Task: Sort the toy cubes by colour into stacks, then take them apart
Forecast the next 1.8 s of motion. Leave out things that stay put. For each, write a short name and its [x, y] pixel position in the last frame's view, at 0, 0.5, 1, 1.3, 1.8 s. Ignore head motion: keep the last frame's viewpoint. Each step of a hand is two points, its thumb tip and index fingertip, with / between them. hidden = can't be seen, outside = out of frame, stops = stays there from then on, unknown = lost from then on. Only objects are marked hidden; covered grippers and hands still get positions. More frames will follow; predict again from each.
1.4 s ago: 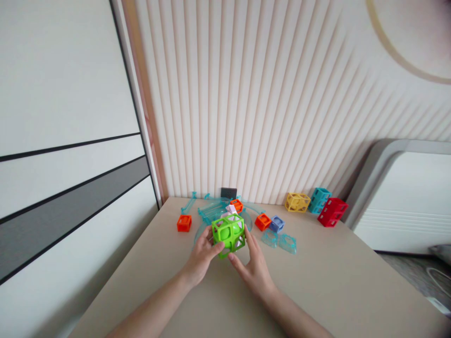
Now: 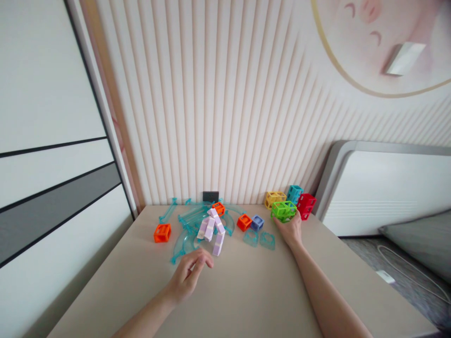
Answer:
left hand: [205, 256]/[211, 269] [206, 258]/[212, 273] [206, 267]/[208, 278] [198, 260]/[200, 270] [178, 239]/[182, 239]
right hand: [274, 216]/[295, 209] [274, 215]/[297, 209] [274, 216]/[298, 210] [278, 220]/[293, 211] [251, 227]/[247, 223]

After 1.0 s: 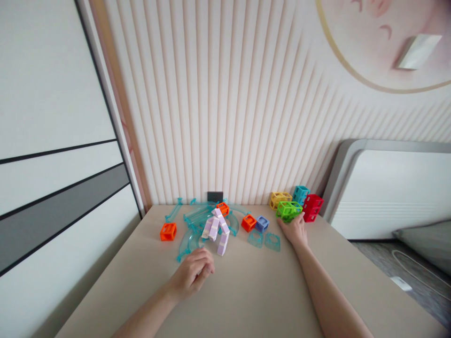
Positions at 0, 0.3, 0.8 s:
left hand: [210, 266]/[212, 276] [203, 259]/[204, 269] [183, 237]/[187, 238]
right hand: [279, 217]/[304, 211] [283, 221]/[299, 212] [256, 227]/[252, 223]

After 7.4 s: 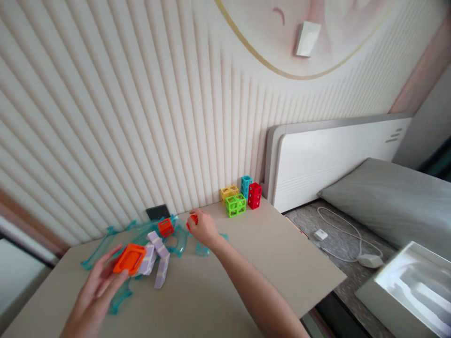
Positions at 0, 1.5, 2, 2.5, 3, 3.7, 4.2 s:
orange toy cube: [193, 220] [175, 254] [179, 250] [180, 249] [185, 244] [159, 257] [152, 260]
right hand: [190, 219]/[189, 216] [166, 253]/[177, 249] [175, 241]/[180, 241] [180, 237]/[182, 238] [182, 235]/[185, 236] [160, 257]/[165, 242] [149, 272]/[158, 243]

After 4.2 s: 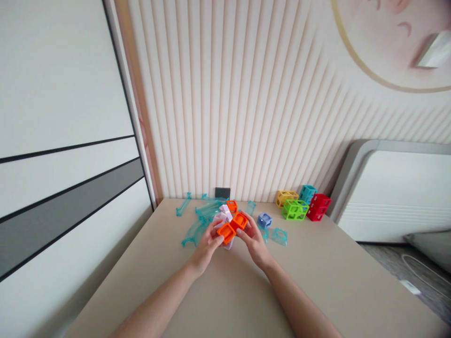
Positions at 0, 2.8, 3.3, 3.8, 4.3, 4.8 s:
orange toy cube: [226, 233] [230, 235] [229, 236] [230, 235] [228, 239] [215, 238]
orange toy cube: [239, 223] [238, 224] [237, 226] [239, 225] [234, 225] [219, 224]
right hand: [239, 229]/[241, 213] [238, 229]/[239, 213] [237, 231]/[238, 215] [238, 230]/[239, 214] [234, 234]/[240, 213] [237, 203]/[234, 199]

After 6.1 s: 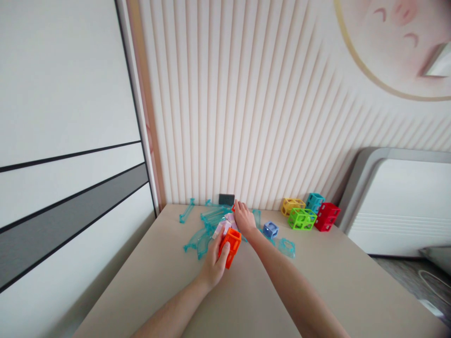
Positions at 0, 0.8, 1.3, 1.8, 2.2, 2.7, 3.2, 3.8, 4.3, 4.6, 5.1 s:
orange toy cube: [235, 208] [240, 202] [239, 205] [243, 206] [250, 209] [250, 229] [250, 226] [247, 226] [242, 231] [238, 230] [239, 229]
right hand: [236, 210]/[234, 201] [239, 210]/[233, 204] [239, 210]/[235, 210] [242, 210]/[238, 209] [248, 210]/[251, 200] [251, 228]/[251, 217] [256, 226]/[252, 217] [247, 234]/[250, 223] [247, 239]/[245, 219] [245, 238]/[240, 220] [243, 236]/[238, 220]

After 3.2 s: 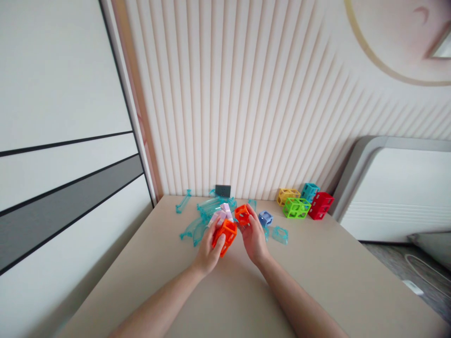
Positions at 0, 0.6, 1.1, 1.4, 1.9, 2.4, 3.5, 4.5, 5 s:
orange toy cube: [243, 214] [240, 215] [235, 219] [231, 218] [232, 217] [232, 217] [233, 212] [237, 211] [227, 216]
right hand: [249, 214]/[246, 206] [240, 222]/[243, 211] [239, 226]/[238, 208] [237, 226]/[234, 209] [235, 224]/[232, 209] [236, 226]/[232, 210] [238, 221]/[231, 216] [240, 221]/[234, 215] [233, 226]/[227, 219]

